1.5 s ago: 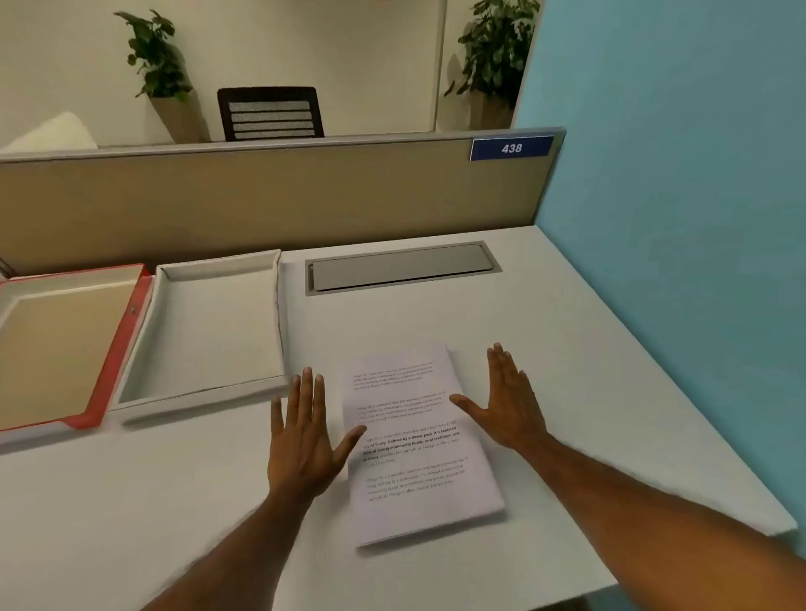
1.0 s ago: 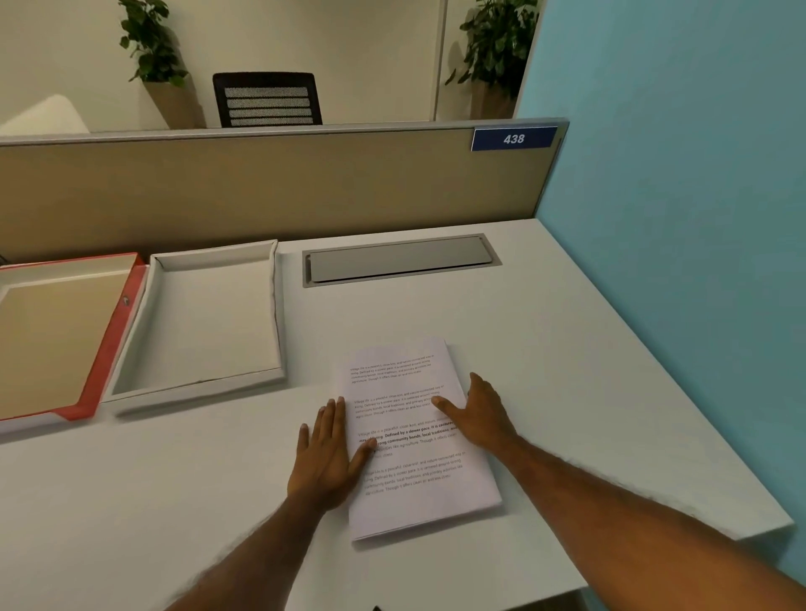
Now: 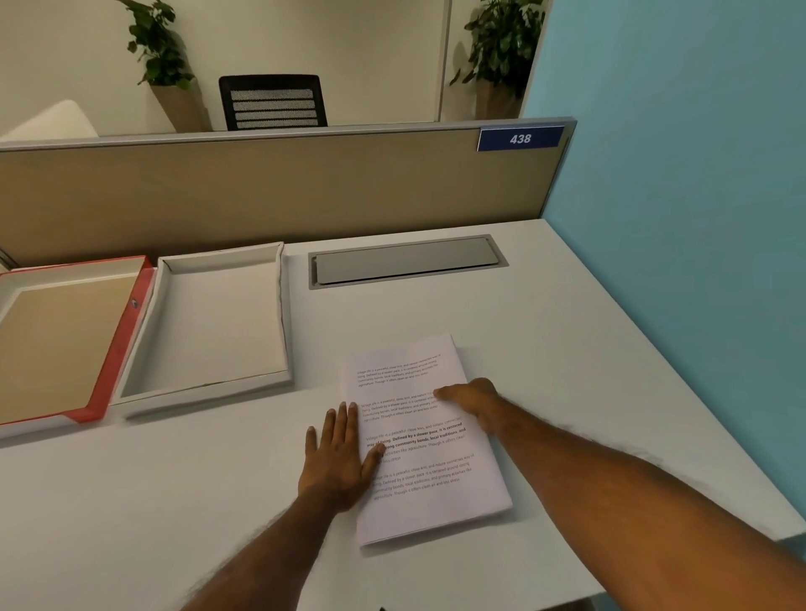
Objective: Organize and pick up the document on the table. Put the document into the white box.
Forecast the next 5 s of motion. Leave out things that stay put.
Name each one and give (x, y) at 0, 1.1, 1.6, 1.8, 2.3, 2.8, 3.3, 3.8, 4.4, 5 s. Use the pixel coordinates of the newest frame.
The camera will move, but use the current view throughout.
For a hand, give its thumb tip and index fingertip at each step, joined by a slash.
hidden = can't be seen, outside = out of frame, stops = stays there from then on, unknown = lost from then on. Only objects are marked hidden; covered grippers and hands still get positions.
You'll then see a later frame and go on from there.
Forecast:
stack of printed white paper: (421, 436) (425, 427) (420, 365) (416, 342) (412, 371) (413, 371) (408, 363) (406, 365) (362, 324) (249, 308)
left hand: (381, 443)/(348, 403) (384, 422)/(370, 410) (370, 358)/(350, 340) (363, 351)/(348, 336) (368, 330)/(344, 317) (322, 285)/(347, 291) (362, 368)/(348, 351) (352, 376)/(342, 360) (305, 341)/(299, 332) (184, 303)/(189, 318)
right hand: (431, 396)/(450, 398) (459, 400)/(459, 386) (466, 340)/(470, 324) (464, 327)/(469, 308) (472, 297)/(471, 295) (484, 267)/(473, 279) (450, 348)/(459, 323) (449, 356)/(459, 330) (411, 328)/(417, 313) (301, 297)/(310, 295)

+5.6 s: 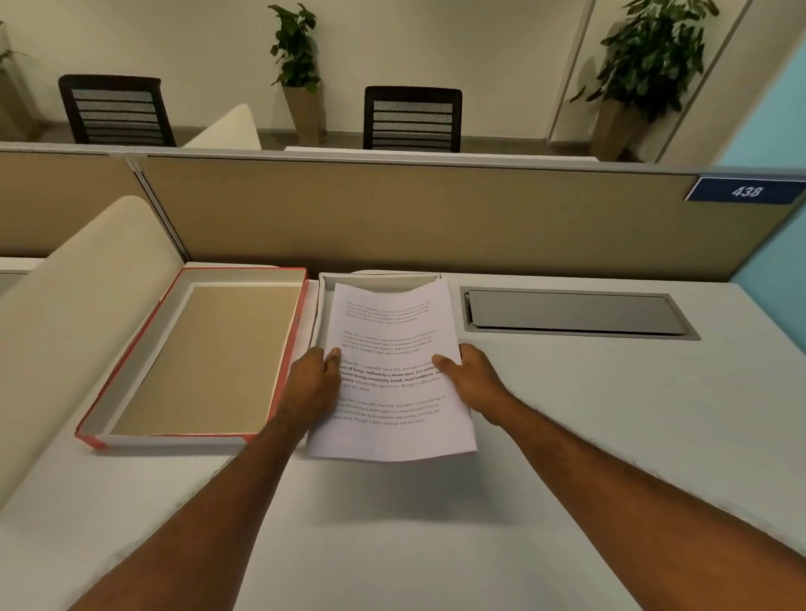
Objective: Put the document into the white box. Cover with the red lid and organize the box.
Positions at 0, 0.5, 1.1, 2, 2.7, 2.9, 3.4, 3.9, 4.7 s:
stack of printed white paper: (392, 369) (370, 346) (379, 349) (374, 355) stops
red box lid: (208, 357) (208, 357) (208, 357) (208, 357) (208, 357) (214, 355) (194, 332) (208, 303) (310, 297)
left hand: (333, 346)/(330, 362) (326, 328)/(323, 340) (337, 353)/(336, 350) (322, 360)/(288, 334) (149, 407)/(49, 418) (138, 411)/(77, 429) (99, 360)/(57, 369) (169, 306)/(121, 298) (209, 347)/(226, 367)
right hand: (433, 353)/(437, 353) (408, 339)/(410, 342) (413, 347)/(420, 345) (348, 375)/(368, 332) (213, 434)/(276, 366) (220, 436)/(283, 373) (223, 413)/(262, 366) (217, 339)/(273, 310) (335, 261)/(356, 258)

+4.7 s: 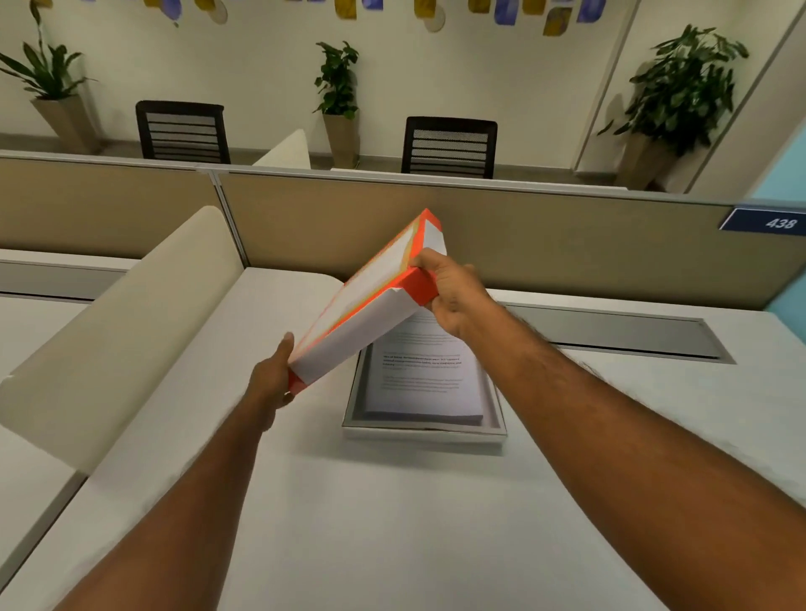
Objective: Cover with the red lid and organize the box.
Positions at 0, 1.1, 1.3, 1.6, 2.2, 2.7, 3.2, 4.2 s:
red box lid: (369, 300) (423, 325) (422, 334) (423, 348) (425, 353) (426, 360) stops
left hand: (286, 337)/(294, 357) (354, 354)/(353, 349) (355, 370)/(354, 362) (355, 393)/(353, 380) (375, 372)/(355, 358) (401, 370)/(381, 345) (401, 382)/(382, 356) (403, 384)/(382, 358)
right hand: (409, 264)/(424, 264) (488, 358)/(488, 346) (484, 371)/(487, 359) (485, 392)/(491, 378) (464, 357)/(477, 333) (448, 320)/(467, 302) (446, 325)/(467, 303) (451, 382)/(470, 353)

